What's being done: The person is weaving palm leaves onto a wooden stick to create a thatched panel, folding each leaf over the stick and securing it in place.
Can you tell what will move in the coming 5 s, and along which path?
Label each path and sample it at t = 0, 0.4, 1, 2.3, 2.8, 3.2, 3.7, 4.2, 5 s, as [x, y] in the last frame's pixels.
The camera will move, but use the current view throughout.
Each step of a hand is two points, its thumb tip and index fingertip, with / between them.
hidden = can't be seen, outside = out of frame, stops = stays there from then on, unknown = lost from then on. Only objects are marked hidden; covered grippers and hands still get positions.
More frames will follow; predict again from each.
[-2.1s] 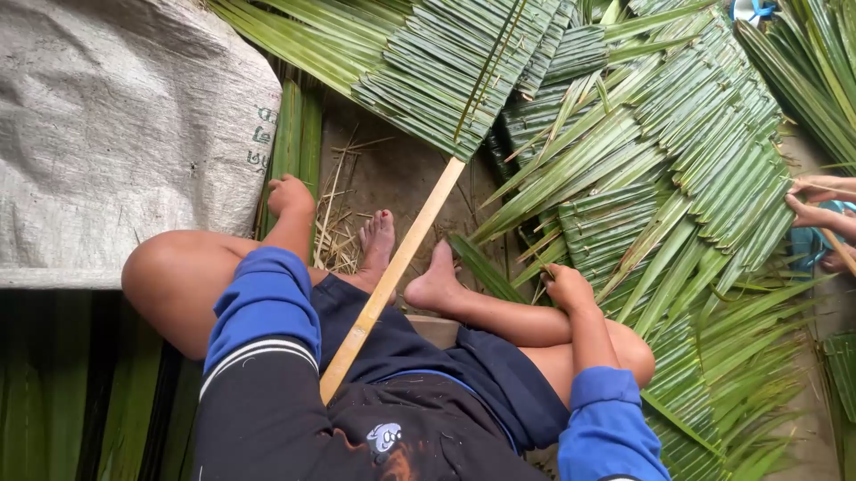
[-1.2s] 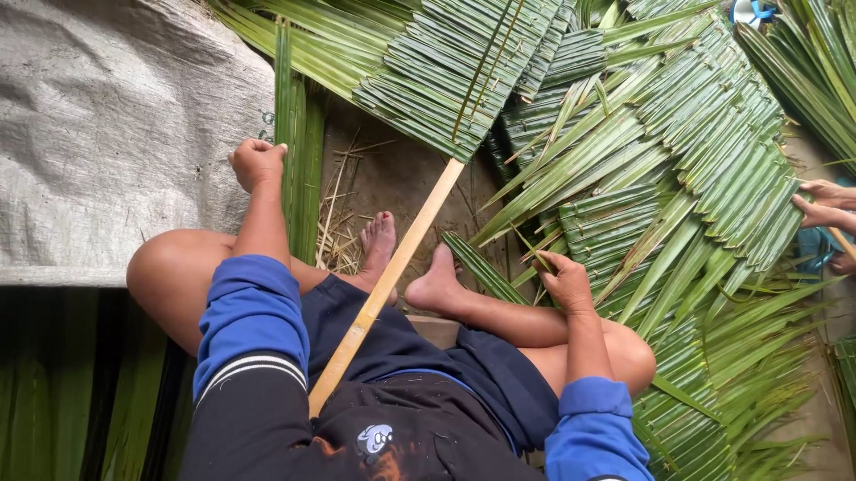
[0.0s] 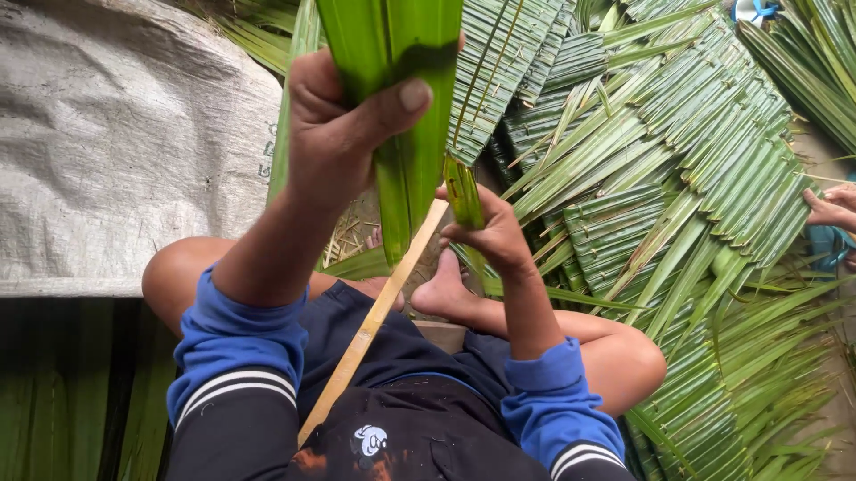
long broad green palm leaf: [395, 60] [253, 85] [490, 214] [522, 251] [521, 249] [524, 250] [529, 253] [513, 230] [508, 229]
narrow green palm leaf: [495, 278] [544, 286] [639, 271] [526, 247] [517, 239] [516, 232] [518, 232] [491, 206] [486, 203]
left hand: [415, 101]/[415, 92] [153, 28]/[167, 23] [409, 160]/[398, 168] [441, 207]/[442, 203] [445, 211]/[446, 204] [443, 210]/[443, 208] [412, 188]/[401, 197] [390, 164]/[380, 166] [393, 157]/[385, 162]
right hand: [444, 238]/[446, 190] [479, 242]/[481, 218] [553, 207]/[556, 204] [439, 193]/[434, 175] [429, 188]/[418, 176] [429, 186]/[420, 175] [446, 207]/[438, 195] [475, 199]/[472, 184] [475, 194]/[473, 180]

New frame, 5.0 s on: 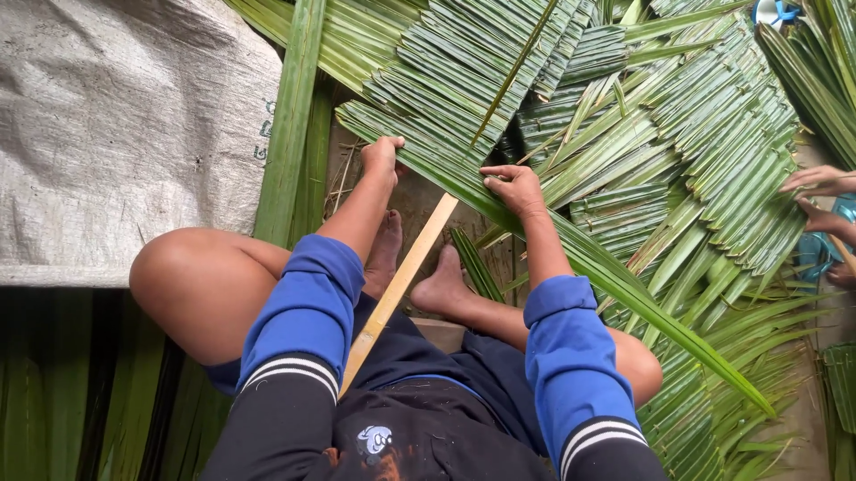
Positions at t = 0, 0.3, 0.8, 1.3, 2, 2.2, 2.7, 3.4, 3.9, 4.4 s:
long broad green palm leaf: [515, 222] [513, 219] [514, 220] [516, 223] [512, 225] [498, 215] [526, 249] [444, 174] [353, 109] [316, 104]
narrow green palm leaf: [495, 194] [493, 193] [494, 193] [496, 195] [496, 199] [495, 198] [515, 218] [437, 160] [380, 99] [365, 101]
left hand: [401, 138]/[391, 144] [401, 136]/[388, 142] [407, 138]/[394, 143] [427, 147]/[411, 157] [449, 164]/[437, 171] [452, 169]/[437, 174] [450, 166]/[434, 172] [450, 153]/[433, 169] [391, 101]/[370, 117] [383, 107]/[369, 119]
right hand: [485, 184]/[484, 170] [486, 182]/[484, 168] [488, 186]/[486, 172] [487, 185]/[485, 172] [487, 187]/[485, 174] [493, 188]/[491, 183] [465, 177]/[467, 187] [460, 153]/[467, 158] [458, 158]/[462, 161] [459, 160]/[464, 163]

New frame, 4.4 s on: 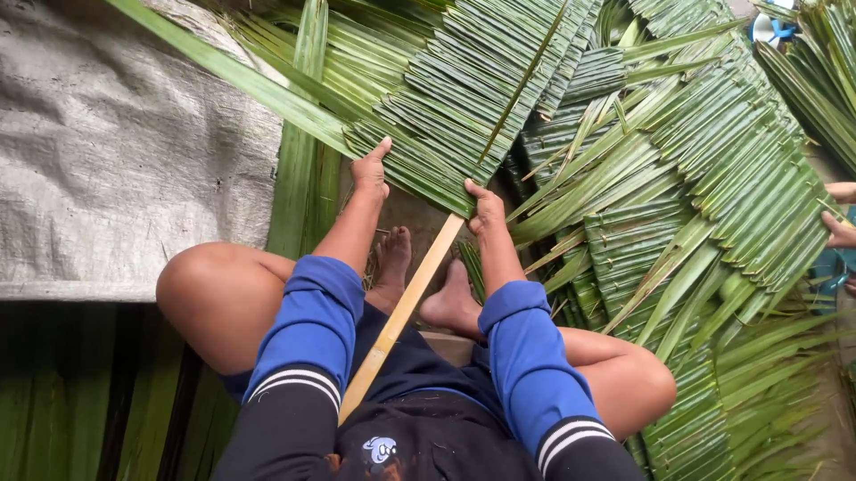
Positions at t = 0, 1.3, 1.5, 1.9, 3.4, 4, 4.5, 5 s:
long broad green palm leaf: [328, 131] [305, 172] [302, 173] [304, 174] [321, 140] [329, 123] stops
narrow green palm leaf: [374, 127] [378, 175] [379, 177] [380, 178] [367, 135] [382, 132] stops
thin stitching strip: [519, 86] [519, 86] [519, 86] [519, 86] [519, 86] [519, 86] [517, 88] [535, 56]
left hand: [393, 133]/[379, 144] [373, 164]/[367, 185] [375, 167]/[368, 184] [374, 170]/[370, 188] [456, 155]/[439, 175] [462, 161]/[442, 174] stops
right hand: [468, 182]/[473, 184] [490, 191]/[475, 179] [489, 192]/[476, 180] [481, 194]/[487, 182] [501, 174]/[494, 178] [486, 175]/[488, 180] [513, 157]/[519, 151] [500, 125]/[502, 120]

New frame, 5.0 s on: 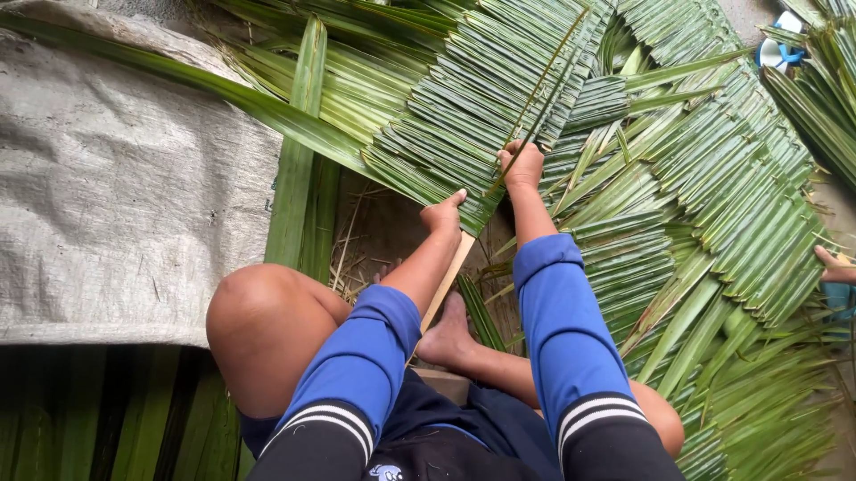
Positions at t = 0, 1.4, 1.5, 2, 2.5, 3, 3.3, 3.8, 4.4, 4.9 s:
thin stitching strip: [542, 107] [495, 193] [484, 203] [499, 226] [507, 140] [473, 195] [466, 207] [482, 197] [495, 205] [487, 205]
left hand: [463, 193]/[445, 205] [459, 197]/[445, 208] [458, 197]/[445, 209] [461, 189]/[443, 203] [469, 179]/[445, 199] [463, 175]/[450, 192] [465, 181]/[450, 196] [465, 187]/[446, 201] [460, 192]/[442, 205] [460, 195]/[442, 207]
right hand: [500, 155]/[502, 150] [478, 204]/[482, 205] [474, 205]/[479, 206] [482, 198]/[485, 199] [472, 214]/[474, 210] [476, 220]/[479, 217] [465, 216]/[467, 216] [466, 217]/[468, 216] [473, 212]/[474, 211] [478, 232]/[473, 232]

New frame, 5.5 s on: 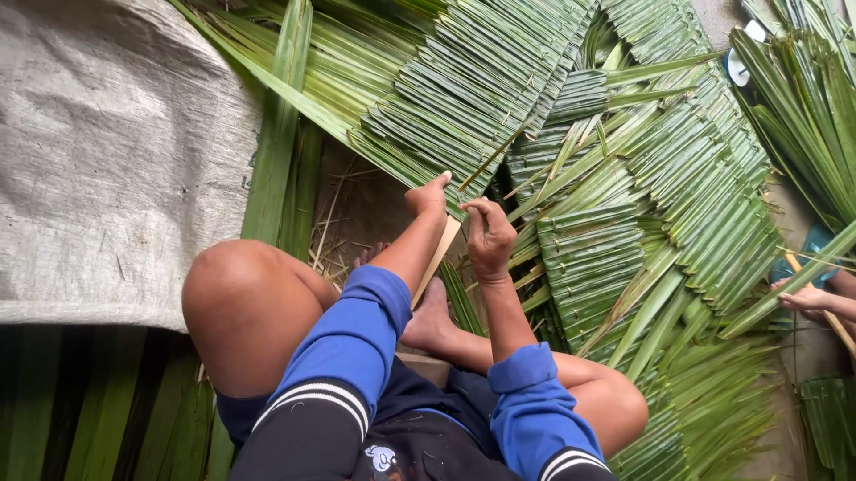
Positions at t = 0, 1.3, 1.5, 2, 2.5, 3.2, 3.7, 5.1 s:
right hand: [472, 205]/[466, 207] [492, 152]/[490, 143] [515, 151]/[512, 140] [532, 131]/[503, 120] [564, 144]/[564, 132] [477, 154]/[476, 150] [475, 156]/[476, 151] [456, 193]/[460, 202]

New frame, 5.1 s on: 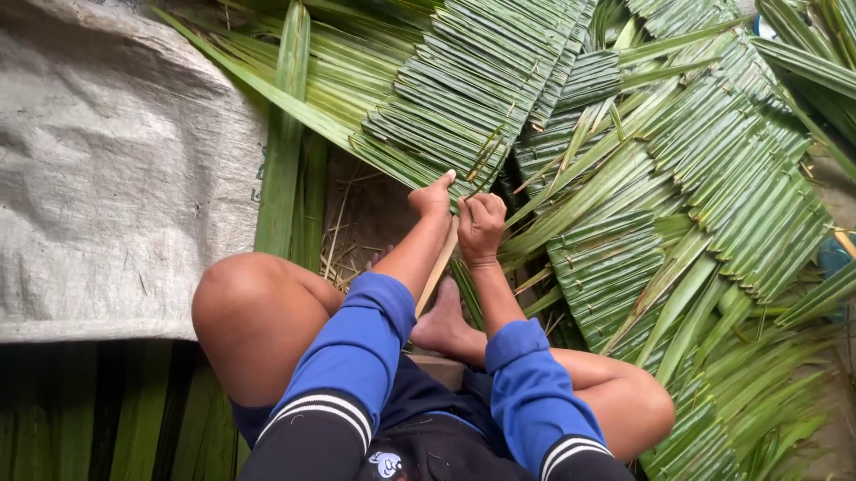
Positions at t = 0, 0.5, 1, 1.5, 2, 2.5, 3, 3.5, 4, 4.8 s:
long broad green palm leaf: [274, 220] [274, 220] [274, 220] [274, 220] [274, 220] [274, 220] [274, 220] [271, 210] [273, 203] [105, 165]
dark green ribbed palm leaf: [467, 290] [467, 290] [467, 290] [467, 290] [467, 290] [467, 290] [461, 275] [484, 255] [504, 250] [520, 246]
thin stitching strip: [481, 160] [487, 154] [461, 192] [454, 198] [446, 199] [443, 215] [499, 112] stops
left hand: [452, 175]/[433, 189] [453, 171]/[434, 187] [451, 169]/[438, 182] [458, 174]/[450, 184] [464, 182]/[450, 192] [461, 179]/[445, 189] [396, 186]/[387, 193] [316, 213]/[268, 185] [264, 198]/[261, 198] [104, 100]/[88, 117]
right hand: [459, 196]/[463, 205] [454, 193]/[459, 193] [442, 202]/[455, 187] [440, 220]/[440, 220] [450, 212]/[443, 210] [443, 229]/[432, 231] [467, 297]/[483, 281] [488, 277]/[499, 268] [505, 272]/[511, 266] [523, 270]/[528, 262]

